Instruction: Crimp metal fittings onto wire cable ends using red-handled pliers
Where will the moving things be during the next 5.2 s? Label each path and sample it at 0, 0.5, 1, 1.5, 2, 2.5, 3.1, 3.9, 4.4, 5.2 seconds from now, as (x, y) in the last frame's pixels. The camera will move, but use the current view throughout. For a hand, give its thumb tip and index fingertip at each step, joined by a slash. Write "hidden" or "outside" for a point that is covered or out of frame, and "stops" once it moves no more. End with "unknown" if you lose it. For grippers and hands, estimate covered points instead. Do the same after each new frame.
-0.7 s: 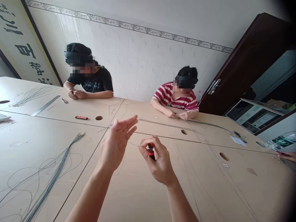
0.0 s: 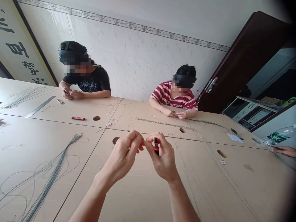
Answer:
red-handled pliers: (157, 148) (156, 148) (155, 149) (155, 149) (154, 149) (153, 149) (152, 146) (151, 145) (158, 142) (154, 144)
thin wire cable: (136, 147) (134, 147) (132, 148) (132, 148) (132, 149) (131, 149) (129, 146) (131, 147) (127, 146) (129, 149)
left hand: (139, 137)/(143, 146) (140, 143)/(142, 147) (137, 144)/(139, 148) (138, 145)/(138, 150) (138, 141)/(137, 150) (136, 142)/(135, 150) (133, 140)/(133, 146) (136, 144)/(135, 149) (130, 145)/(130, 149) (134, 149)/(133, 152)
right hand: (147, 142)/(149, 147) (147, 143)/(148, 148) (147, 144)/(147, 148) (146, 144)/(147, 148) (145, 145)/(146, 149) (144, 145)/(146, 149) (145, 143)/(145, 144) (146, 144)/(145, 146) (159, 139)/(157, 141) (159, 138)/(156, 142)

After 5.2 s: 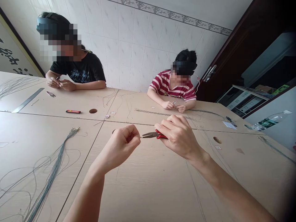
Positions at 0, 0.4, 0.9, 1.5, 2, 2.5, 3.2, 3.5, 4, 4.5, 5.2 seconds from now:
red-handled pliers: (156, 134) (156, 135) (157, 135) (156, 135) (156, 136) (157, 136) (162, 141) (164, 142) (163, 143) (168, 141) (169, 147)
thin wire cable: (130, 141) (130, 142) (131, 142) (131, 142) (130, 142) (131, 142) (137, 153) (138, 155) (136, 155) (139, 156) (146, 164)
left hand: (136, 140)/(135, 144) (135, 139)/(135, 144) (136, 140)/(135, 144) (135, 140)/(135, 144) (136, 140)/(135, 145) (136, 140)/(136, 145) (142, 148)/(135, 156) (142, 148)/(135, 157) (144, 148)/(145, 150) (146, 144)/(145, 151) (150, 147)/(149, 153)
right hand: (161, 128)/(158, 132) (159, 129)/(157, 133) (160, 129)/(157, 133) (161, 128)/(158, 131) (161, 129)/(158, 131) (162, 129)/(159, 133) (169, 132)/(165, 137) (169, 132)/(164, 136) (166, 139)/(166, 144) (161, 144)/(157, 142) (159, 148)/(164, 153)

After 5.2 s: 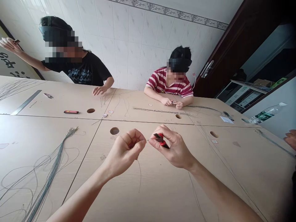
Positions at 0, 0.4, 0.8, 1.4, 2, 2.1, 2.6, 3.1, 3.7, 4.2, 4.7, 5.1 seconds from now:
thin wire cable: (138, 157) (138, 157) (138, 158) (136, 159) (136, 159) (135, 159) (135, 160) (133, 162) stops
left hand: (142, 142)/(142, 147) (143, 140)/(143, 146) (143, 140)/(143, 146) (143, 142)/(142, 147) (143, 142)/(142, 148) (143, 142)/(141, 148) (141, 144)/(140, 149) (139, 146)/(138, 150) stops
right hand: (152, 142)/(156, 147) (151, 141)/(158, 147) (151, 139)/(159, 145) (150, 140)/(158, 145) (149, 140)/(157, 145) (149, 140)/(156, 146) (150, 141)/(154, 146) (159, 144)/(158, 147) (160, 143)/(159, 147) (161, 142)/(159, 146) (160, 140)/(159, 144) (160, 139)/(160, 144)

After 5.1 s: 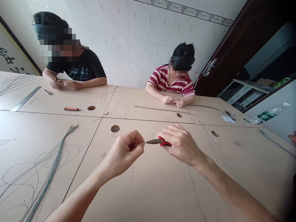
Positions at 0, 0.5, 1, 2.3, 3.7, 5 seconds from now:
red-handled pliers: (160, 141) (161, 142) (160, 143) (161, 143) (156, 139) (152, 143)
thin wire cable: (134, 162) (132, 165) (133, 165) (131, 164) (128, 159) (130, 166)
left hand: (141, 146)/(140, 150) (141, 148)/(142, 152) (141, 148)/(134, 155) (139, 148)/(140, 157) (139, 143)/(140, 145) (138, 144)/(138, 152)
right hand: (161, 138)/(162, 143) (163, 138)/(163, 143) (165, 137)/(164, 143) (166, 137)/(165, 143) (162, 132)/(161, 138) (141, 143)/(145, 149)

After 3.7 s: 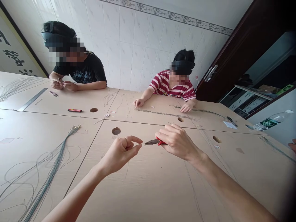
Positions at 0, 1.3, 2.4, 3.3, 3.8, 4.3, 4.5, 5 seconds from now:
red-handled pliers: (157, 142) (153, 146) (152, 147) (158, 136) (162, 130) (152, 136) (142, 140) (139, 142)
thin wire cable: (129, 162) (130, 168) (131, 167) (124, 142) (122, 153) (133, 186) (130, 189) (121, 194)
left hand: (140, 145)/(141, 147) (139, 146)/(138, 154) (139, 146)/(137, 154) (91, 158)/(97, 174) unknown
right hand: (163, 136)/(161, 141) (142, 146)/(146, 152) (142, 148)/(144, 153) (148, 137)/(151, 142) (153, 131)/(155, 135) (143, 139)/(146, 143) (133, 143)/(137, 147) (130, 145)/(135, 149)

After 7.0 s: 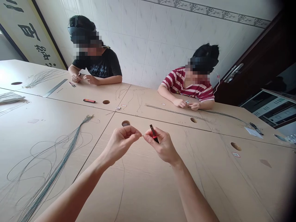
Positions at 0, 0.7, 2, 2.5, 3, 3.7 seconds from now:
red-handled pliers: (154, 135) (157, 135) (149, 141) (148, 142) (153, 139) (152, 140)
thin wire cable: (124, 173) (121, 171) (105, 185) (105, 187) (110, 177) (129, 142)
left hand: (139, 134)/(139, 139) (142, 134)/(142, 138) (137, 132)/(137, 138) (139, 132)/(138, 138) (142, 138)/(140, 142) (117, 111)/(116, 129)
right hand: (144, 136)/(147, 140) (146, 135)/(149, 140) (149, 151)/(145, 146) (147, 150)/(146, 149) (151, 145)/(151, 147) (150, 147)/(151, 149)

